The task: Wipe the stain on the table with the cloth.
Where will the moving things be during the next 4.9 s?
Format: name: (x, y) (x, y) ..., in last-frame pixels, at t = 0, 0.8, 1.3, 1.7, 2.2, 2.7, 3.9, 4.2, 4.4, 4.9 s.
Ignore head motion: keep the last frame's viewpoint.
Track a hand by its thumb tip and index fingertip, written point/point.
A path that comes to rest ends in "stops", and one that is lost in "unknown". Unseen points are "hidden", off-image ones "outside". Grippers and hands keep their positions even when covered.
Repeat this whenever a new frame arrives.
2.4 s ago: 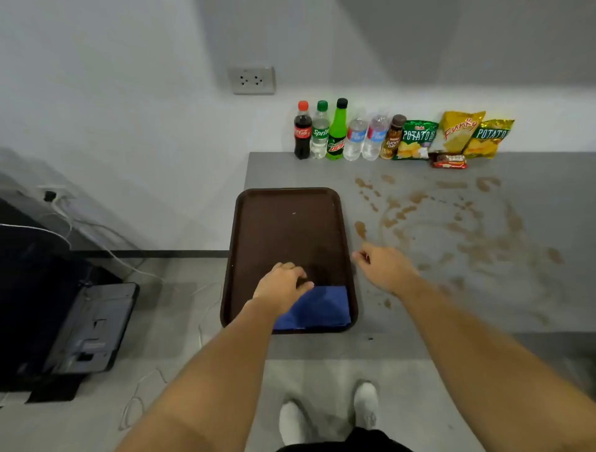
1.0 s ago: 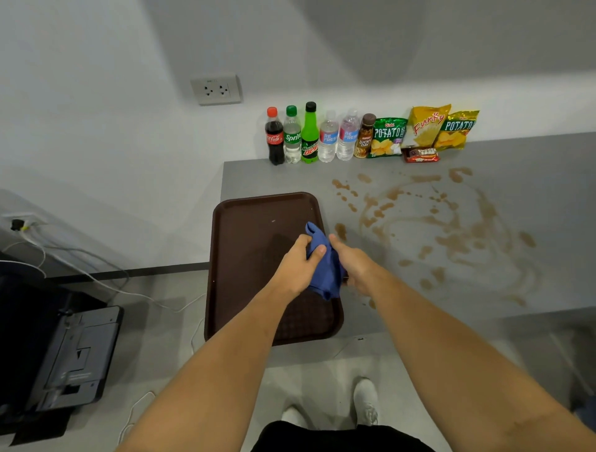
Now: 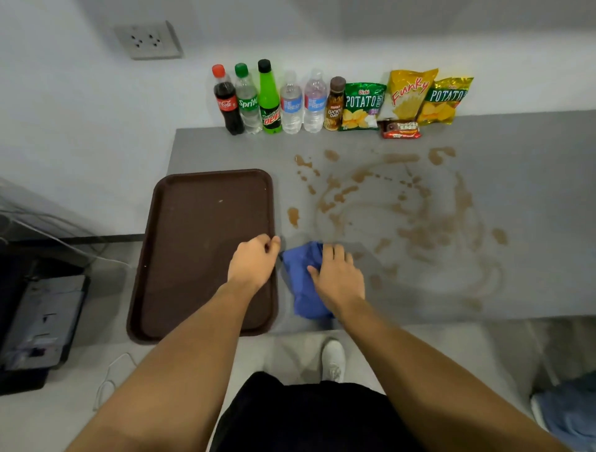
blue cloth: (307, 278) (306, 257) (349, 268) (339, 259) (388, 270) (384, 246) (433, 265) (408, 281) (406, 264) (450, 267)
left hand: (275, 236)/(267, 256) (273, 218)/(264, 236) (291, 225)/(277, 241) (304, 225)/(292, 240) (321, 234)/(312, 246) (351, 257)/(339, 234) stops
right hand: (311, 266)/(326, 249) (293, 265)/(292, 240) (334, 267)/(341, 243) (325, 263)/(327, 238) (370, 274)/(378, 249) (368, 249)/(369, 226) (420, 268)/(418, 244) (390, 284)/(395, 257) (390, 269)/(388, 244) (435, 270)/(434, 245)

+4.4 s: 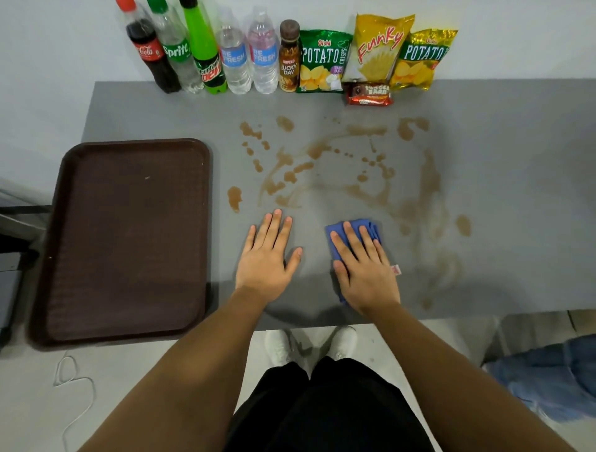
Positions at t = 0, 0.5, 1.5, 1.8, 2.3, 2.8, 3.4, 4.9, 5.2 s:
blue cloth: (357, 256) (404, 260) (444, 267) (426, 258) (470, 237) (434, 246) (485, 257) (344, 252) (349, 257)
left hand: (296, 248)/(285, 218) (298, 247)/(285, 219) (340, 249)/(323, 220) (338, 249)/(324, 220) (338, 249)/(323, 219) (338, 249)/(323, 220) (339, 250)/(324, 220) (310, 250)/(307, 236) (345, 244)/(339, 223)
right hand: (339, 262)/(339, 233) (387, 263)/(390, 234) (426, 270)/(427, 241) (407, 266)/(404, 236) (450, 239)/(455, 212) (417, 251)/(413, 223) (465, 259)/(469, 231) (327, 261)/(322, 231) (365, 229)/(360, 213)

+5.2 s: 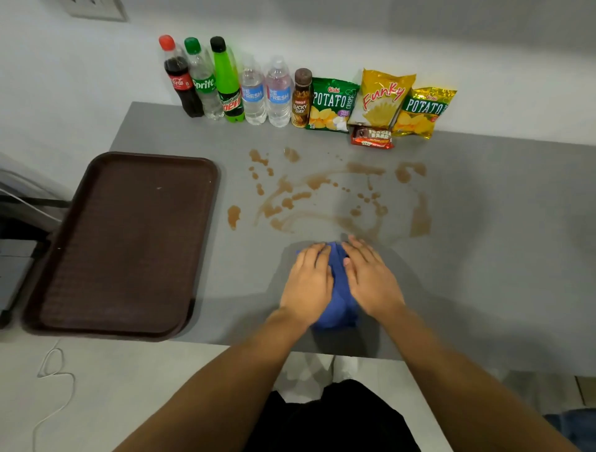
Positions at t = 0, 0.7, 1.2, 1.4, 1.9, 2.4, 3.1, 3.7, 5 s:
blue cloth: (332, 286) (257, 291) (236, 237) (251, 217) (260, 248) (277, 210) (248, 200) (270, 197) (258, 178)
left hand: (329, 273)/(326, 252) (274, 283)/(254, 258) (253, 232)/(238, 208) (268, 213)/(256, 189) (274, 244)/(268, 217) (292, 207)/(284, 182) (262, 198)/(254, 174) (284, 196)/(281, 172) (272, 176)/(268, 153)
right hand: (350, 261)/(349, 245) (322, 271)/(322, 243) (323, 273)/(325, 245) (323, 272)/(324, 244) (323, 274)/(325, 243) (324, 273)/(325, 243) (321, 274)/(330, 241) stops

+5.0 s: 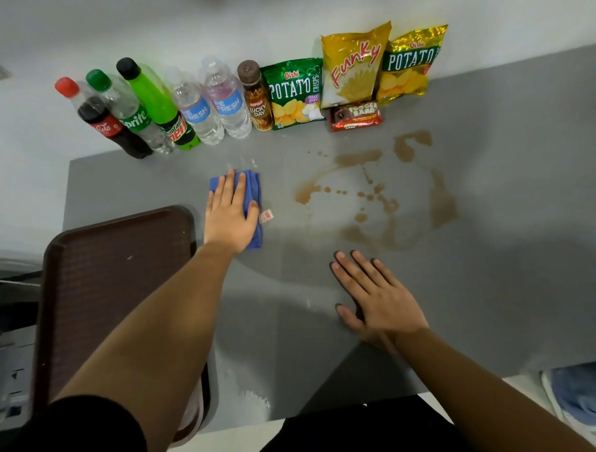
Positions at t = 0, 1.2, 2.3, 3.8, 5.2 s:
blue cloth: (236, 210) (291, 219) (303, 183) (354, 226) (387, 207)
left hand: (250, 202)/(238, 175) (253, 220)/(240, 199) (255, 221)/(242, 199) (256, 221)/(243, 200) (325, 232)/(308, 205)
right hand: (341, 303)/(341, 261) (270, 217)/(274, 190) (284, 187)/(282, 160) (334, 234)/(343, 202) (365, 211)/(371, 181)

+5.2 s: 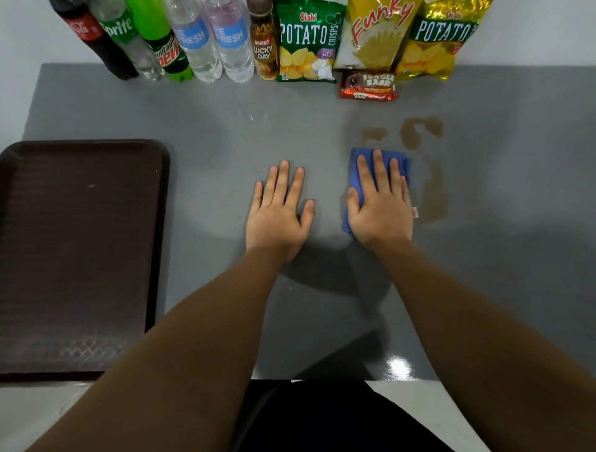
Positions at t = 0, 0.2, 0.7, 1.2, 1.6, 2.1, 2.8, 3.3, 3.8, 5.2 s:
blue cloth: (377, 190) (402, 195) (388, 204) (443, 211) (410, 202) (442, 215) (390, 151) (392, 169) (434, 155) (423, 184)
right hand: (354, 190)/(367, 159) (378, 195)/(394, 164) (365, 203)/(379, 172) (419, 208)/(438, 178) (386, 201)/(401, 170) (416, 212)/(438, 182) (369, 148)/(382, 120) (368, 168)/(382, 139) (413, 148)/(435, 124) (401, 182)/(416, 152)

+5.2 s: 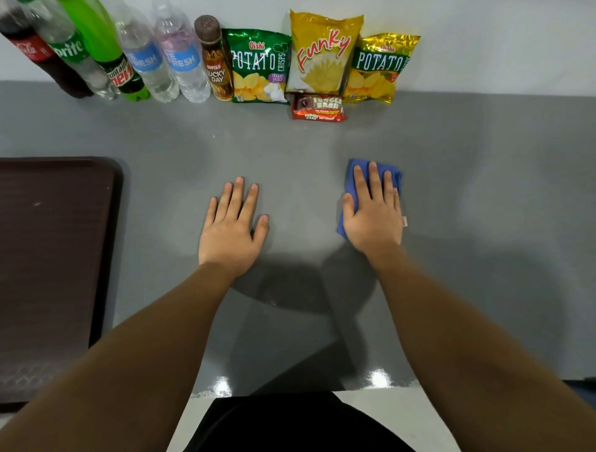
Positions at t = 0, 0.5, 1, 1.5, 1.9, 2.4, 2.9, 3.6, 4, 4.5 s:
blue cloth: (371, 199) (386, 253) (394, 236) (375, 272) (373, 250) (310, 306) (276, 264) (196, 289) (219, 255) (197, 304)
left hand: (261, 216)/(250, 184) (280, 234)/(272, 203) (294, 243)/(288, 210) (294, 242)/(289, 209) (292, 242)/(285, 214) (209, 243)/(203, 243) (167, 244)/(162, 259) (128, 252)/(120, 273) (118, 256)/(108, 277) (129, 259)/(121, 278)
right hand: (350, 197)/(363, 170) (363, 248)/(383, 221) (372, 234)/(385, 205) (349, 268)/(368, 237) (352, 249)/(364, 219) (285, 316)/(293, 279) (256, 268)/(260, 235) (174, 305)/(174, 267) (197, 260)/(205, 225) (169, 314)/(183, 273)

